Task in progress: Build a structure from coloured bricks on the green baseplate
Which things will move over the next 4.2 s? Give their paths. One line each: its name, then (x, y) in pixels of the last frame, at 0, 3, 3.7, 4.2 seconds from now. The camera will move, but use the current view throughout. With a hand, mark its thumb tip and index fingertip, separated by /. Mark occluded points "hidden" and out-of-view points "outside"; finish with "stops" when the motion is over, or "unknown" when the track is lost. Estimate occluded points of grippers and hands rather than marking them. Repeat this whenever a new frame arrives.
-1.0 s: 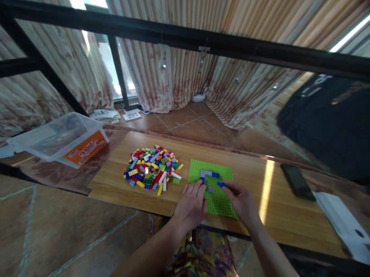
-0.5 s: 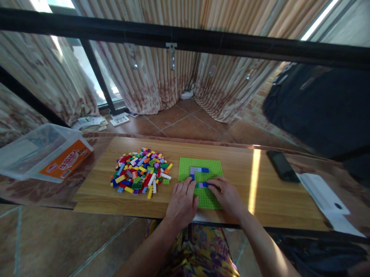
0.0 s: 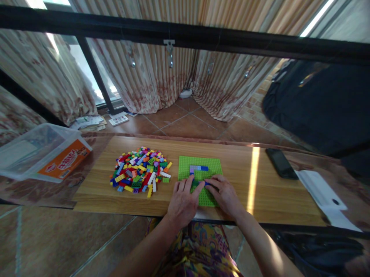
right hand: (207, 185)/(203, 182) (192, 164)/(189, 155) (227, 177)/(227, 170) (227, 184)/(228, 177)

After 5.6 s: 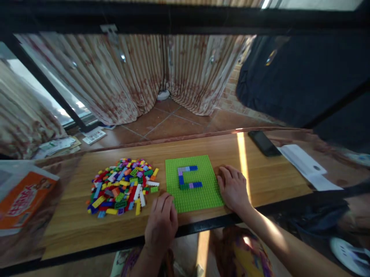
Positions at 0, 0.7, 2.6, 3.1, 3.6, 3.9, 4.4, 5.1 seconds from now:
left hand: (171, 204)/(175, 198) (172, 188)/(175, 187) unknown
right hand: (219, 176)/(220, 168) (219, 175)/(218, 168) (156, 191)/(158, 188) (158, 189)/(154, 185) (173, 163)/(168, 164) (188, 152)/(185, 152) (171, 174)/(167, 174) (169, 174)/(166, 175)

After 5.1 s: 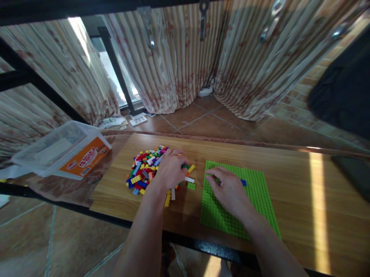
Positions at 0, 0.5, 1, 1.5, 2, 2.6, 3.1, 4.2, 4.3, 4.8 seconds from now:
dark green brick: (185, 165) (196, 162) (218, 166) (254, 184) (243, 188) (244, 189) (244, 188) (246, 192) stops
left hand: (184, 168)/(189, 166) (195, 163)/(196, 163) (220, 167)/(217, 164) (227, 178)/(227, 174) (227, 181)/(232, 176) (237, 192)/(241, 189) (240, 193)/(243, 192) (241, 195)/(248, 189) (242, 195)/(249, 189) (242, 196)/(245, 193)
right hand: (208, 175)/(203, 175) (211, 172)/(206, 166) (215, 173)/(215, 160) (255, 191)/(249, 181) (250, 194)/(242, 182) (249, 192)/(248, 192) (248, 192)/(246, 194) (247, 186)/(247, 192) stops

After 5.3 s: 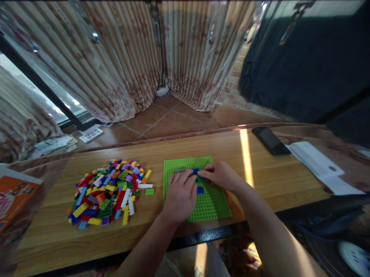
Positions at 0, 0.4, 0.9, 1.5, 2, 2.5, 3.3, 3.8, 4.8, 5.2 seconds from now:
left hand: (195, 184)/(198, 177) (203, 190)/(200, 176) (203, 189)/(199, 176) (207, 192)/(201, 173) (207, 189)/(201, 173) (206, 191)/(202, 174) (205, 191)/(204, 182) (205, 191)/(203, 182) (200, 188)/(198, 180) (200, 189)/(198, 183)
right hand: (199, 172)/(205, 180) (203, 168)/(205, 177) (203, 168)/(204, 177) (203, 167)/(207, 178) (203, 168)/(206, 178) (203, 168)/(206, 178) (202, 170)/(204, 177) (202, 171)/(202, 177) (200, 170)/(198, 174) (199, 171)/(197, 176)

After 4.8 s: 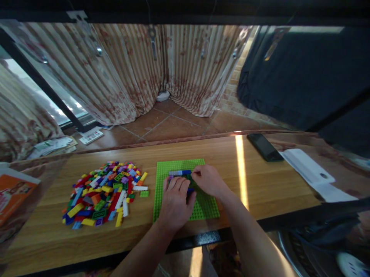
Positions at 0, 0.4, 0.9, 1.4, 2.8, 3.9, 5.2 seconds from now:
left hand: (193, 192)/(192, 184) (193, 193)/(192, 187) (194, 193)/(193, 187) (194, 193)/(193, 187) (188, 192)/(188, 187) (105, 177)/(114, 172) (142, 177)/(145, 175)
right hand: (194, 174)/(192, 179) (194, 175)/(192, 180) (193, 178)/(193, 181) (194, 178)/(193, 182) (188, 177)/(194, 181) (191, 170)/(195, 175) (174, 173)/(175, 174)

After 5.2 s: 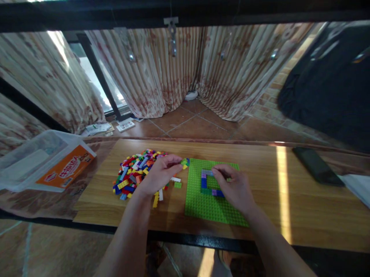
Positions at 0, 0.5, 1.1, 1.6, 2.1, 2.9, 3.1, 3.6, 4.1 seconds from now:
small blue brick: (188, 162) (209, 168) (206, 174) (207, 174) (224, 163) (213, 182) (214, 181) (214, 180) (216, 179)
small lime and pink brick stack: (184, 164) (205, 171) hidden hidden (201, 169) (209, 168) stops
left hand: (185, 168)/(186, 167) (207, 173)/(208, 170) (208, 173)/(206, 175) (208, 172)/(207, 175) (200, 165)/(203, 166) (211, 172)/(212, 167) (211, 172)/(212, 167) (207, 169)/(209, 162) (212, 171)/(214, 164)
right hand: (213, 171)/(212, 172) (206, 177)/(207, 166) (202, 180)/(204, 172) (202, 180)/(207, 174) (221, 165)/(220, 163) (209, 169)/(209, 180) (210, 170)/(210, 181) (212, 170)/(209, 176) (216, 164)/(209, 178)

